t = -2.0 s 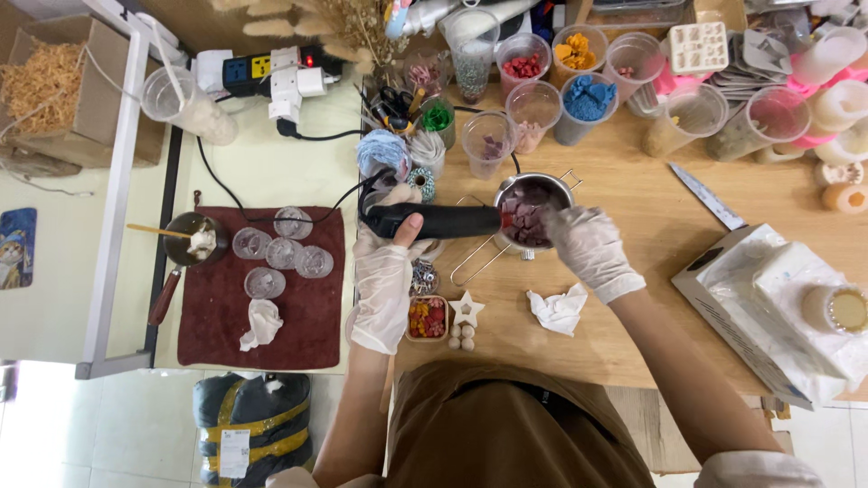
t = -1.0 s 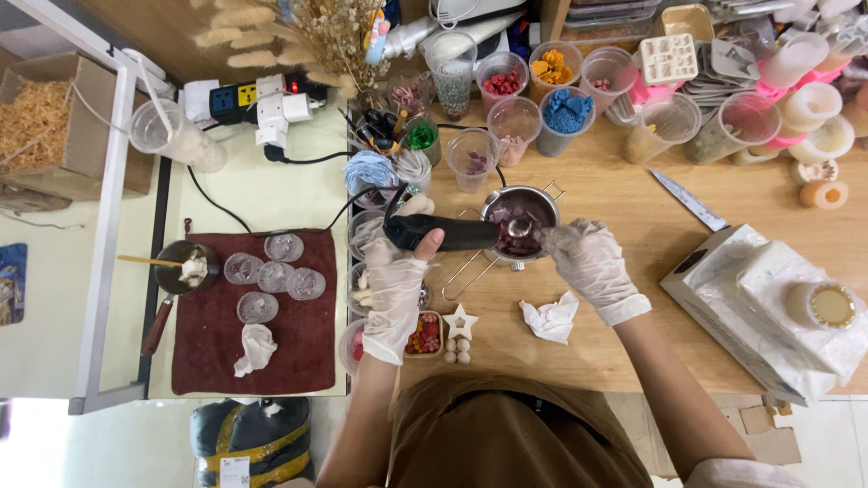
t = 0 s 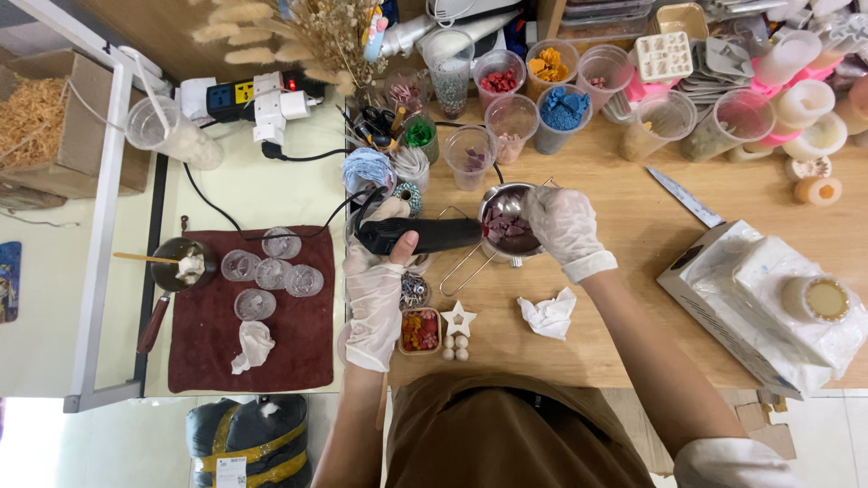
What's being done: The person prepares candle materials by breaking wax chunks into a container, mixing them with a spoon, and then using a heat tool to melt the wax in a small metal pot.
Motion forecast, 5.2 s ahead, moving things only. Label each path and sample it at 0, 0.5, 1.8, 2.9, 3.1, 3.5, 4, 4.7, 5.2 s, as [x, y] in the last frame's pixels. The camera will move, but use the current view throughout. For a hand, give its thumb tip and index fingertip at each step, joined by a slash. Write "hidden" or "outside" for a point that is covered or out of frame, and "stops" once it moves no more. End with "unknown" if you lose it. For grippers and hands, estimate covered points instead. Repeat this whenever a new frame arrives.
small metal spoon: [519, 211] [512, 215] [539, 218] [519, 238] [522, 236] [514, 227] [519, 238] [514, 228] [525, 222]
right hand: [531, 196]/[537, 206] [524, 205]/[532, 213] [550, 237]/[537, 231] [538, 236]/[536, 232] [540, 237]/[540, 235] [532, 238]/[526, 230] [542, 244]/[534, 240] [521, 215]/[526, 223] [545, 235]/[543, 230]

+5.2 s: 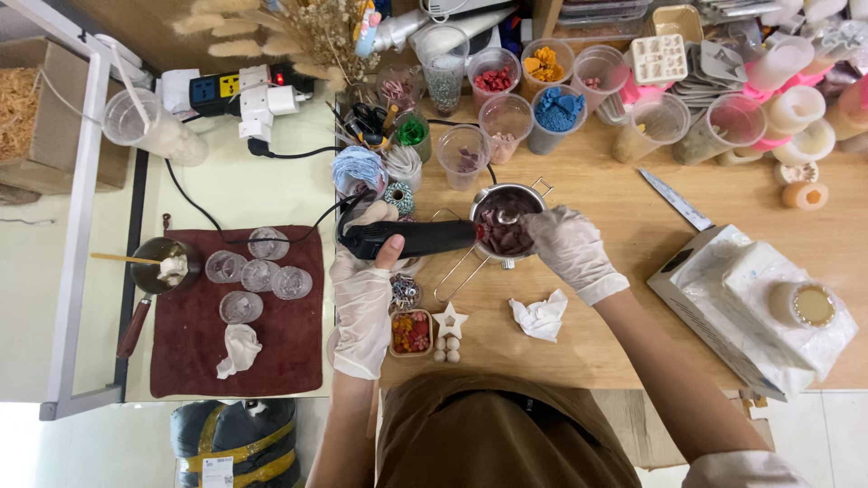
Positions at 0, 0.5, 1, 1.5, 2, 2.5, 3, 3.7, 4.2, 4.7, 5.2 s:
black corded heat gun: [412, 239] [411, 238] [412, 239] [413, 238] [412, 239] [412, 240] [411, 242] [411, 239] [410, 241] [428, 217] [472, 193]
small metal spoon: [515, 218] [504, 224] [523, 224] [522, 222] [524, 224] [513, 233] [510, 206] [518, 235] [505, 229] [534, 200] [553, 203]
left hand: [400, 241]/[379, 213] [397, 241]/[378, 212] [402, 241]/[379, 214] [405, 239]/[383, 211] [401, 239]/[379, 213] [398, 240]/[379, 211] [396, 243]/[377, 214] [395, 243]/[377, 213] [395, 242]/[376, 214] [441, 221]/[423, 193] [489, 195]/[475, 172]
right hand: [536, 232]/[533, 227] [521, 232]/[517, 228] [547, 233]/[539, 225] [535, 228]/[531, 220] [540, 235]/[535, 231] [534, 237]/[530, 232] [526, 212]/[534, 219] [528, 223]/[536, 226] [515, 226]/[518, 226] [554, 217]/[551, 212] [581, 220]/[572, 226]

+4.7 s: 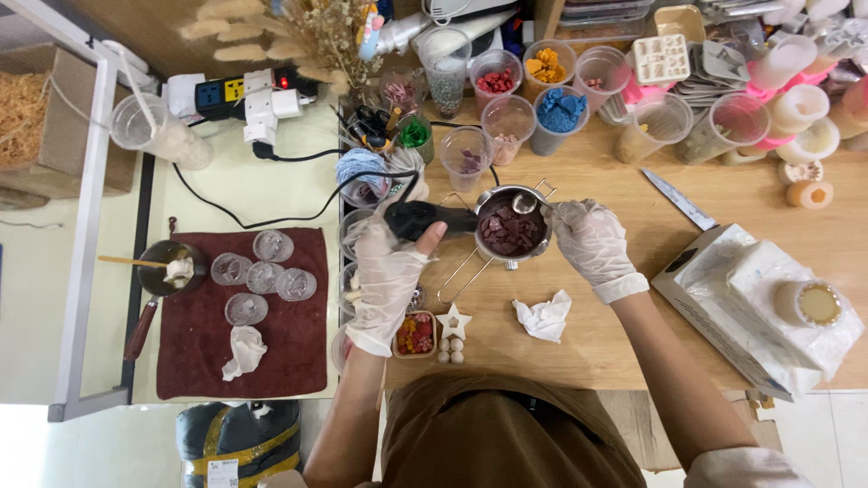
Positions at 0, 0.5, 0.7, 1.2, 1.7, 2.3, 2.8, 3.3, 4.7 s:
black corded heat gun: [429, 221] [473, 197] [482, 201] [476, 216] [463, 200] [477, 204] [477, 205] [479, 208] [466, 204]
small metal spoon: [534, 203] [554, 205] [555, 207] [556, 211] [554, 215] [556, 216] [556, 214] stops
left hand: [441, 225]/[423, 198] [489, 199]/[475, 176] [495, 201]/[480, 167] [493, 217]/[479, 193] [476, 204]/[461, 175] [488, 206]/[468, 190] [489, 207]/[468, 191] [492, 209]/[473, 173] [478, 206]/[458, 174]
right hand: [554, 220]/[552, 215] [582, 222]/[573, 229] [582, 222]/[577, 223] [582, 225]/[573, 227] [579, 229]/[570, 238] [582, 232]/[572, 236] [583, 233]/[574, 241] [590, 229]/[584, 242] [586, 230]/[578, 230]

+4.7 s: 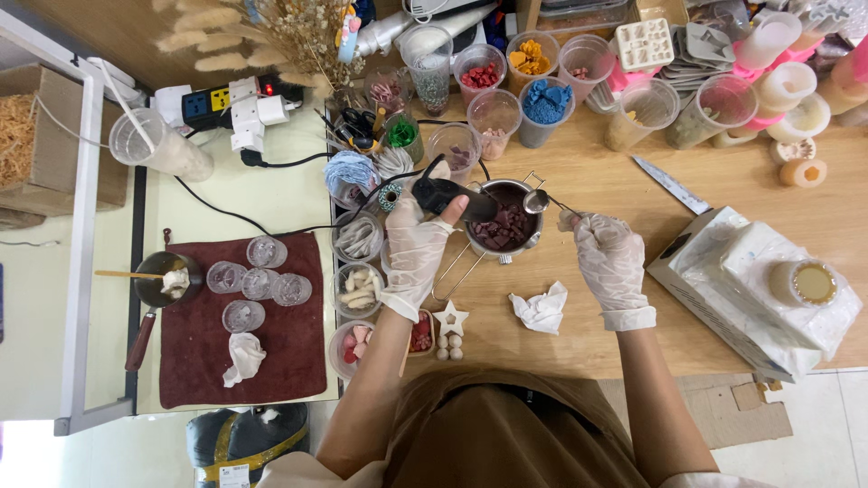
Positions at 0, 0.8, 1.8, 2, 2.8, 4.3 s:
black corded heat gun: [453, 201] [435, 210] [424, 217] stops
small metal spoon: [549, 202] [508, 233] [518, 223] [523, 225] [511, 234] [505, 221]
left hand: [465, 202]/[443, 171] [444, 211]/[423, 192] [432, 215]/[410, 189] [430, 216]/[409, 188] [432, 219]/[409, 191] [428, 224]/[404, 196]
right hand: [575, 220]/[568, 221] [520, 237]/[521, 239] [527, 226]/[531, 227] [534, 217]/[528, 228] [528, 240]/[526, 239] [517, 231]/[523, 234]

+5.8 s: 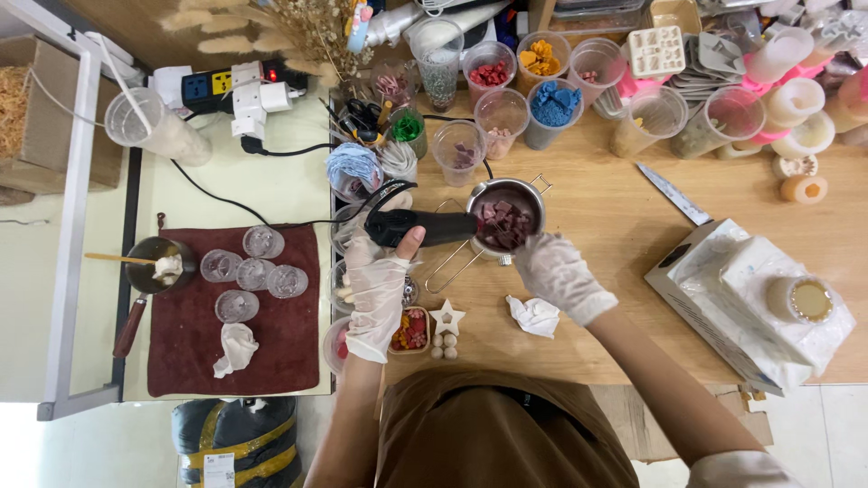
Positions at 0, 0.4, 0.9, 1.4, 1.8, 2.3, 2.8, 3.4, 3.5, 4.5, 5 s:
right hand: [532, 264]/[534, 257] [523, 263]/[529, 259] [516, 247]/[524, 250] [520, 243]/[532, 250] [522, 242]/[534, 249] [521, 265]/[530, 276] [512, 264]/[521, 272] [514, 244]/[524, 253] [516, 241]/[528, 249] [511, 240]/[523, 250] [510, 253]/[519, 255]

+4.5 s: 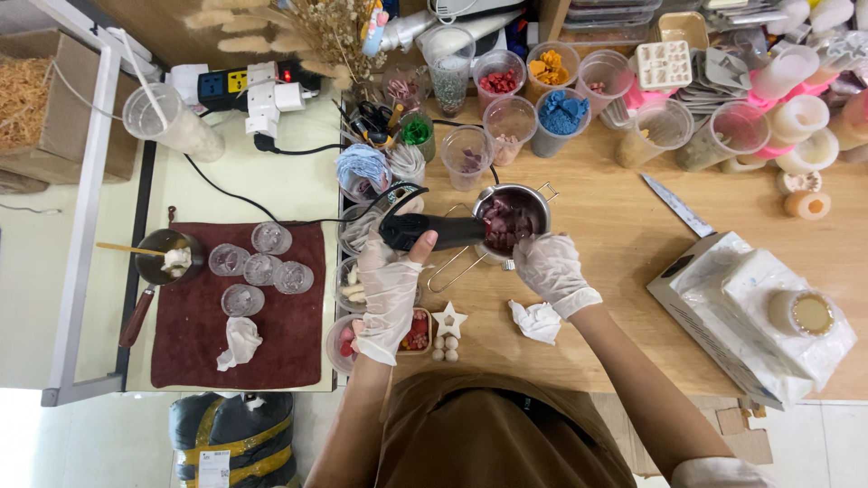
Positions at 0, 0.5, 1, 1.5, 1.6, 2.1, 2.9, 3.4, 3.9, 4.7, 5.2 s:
small metal spoon: [518, 236] [526, 243] [523, 250] [512, 232] [524, 243] [525, 251] [523, 247] [525, 243] [539, 249] [532, 251] [523, 254]
right hand: [517, 246]/[529, 256] [516, 259]/[525, 261] [511, 265]/[524, 268] [513, 248]/[524, 255] [518, 253]/[531, 263] [513, 266]/[526, 276] [509, 266]/[522, 271] [530, 259]/[535, 256] [532, 259]/[545, 269] [526, 257]/[540, 272] [514, 269]/[524, 277]

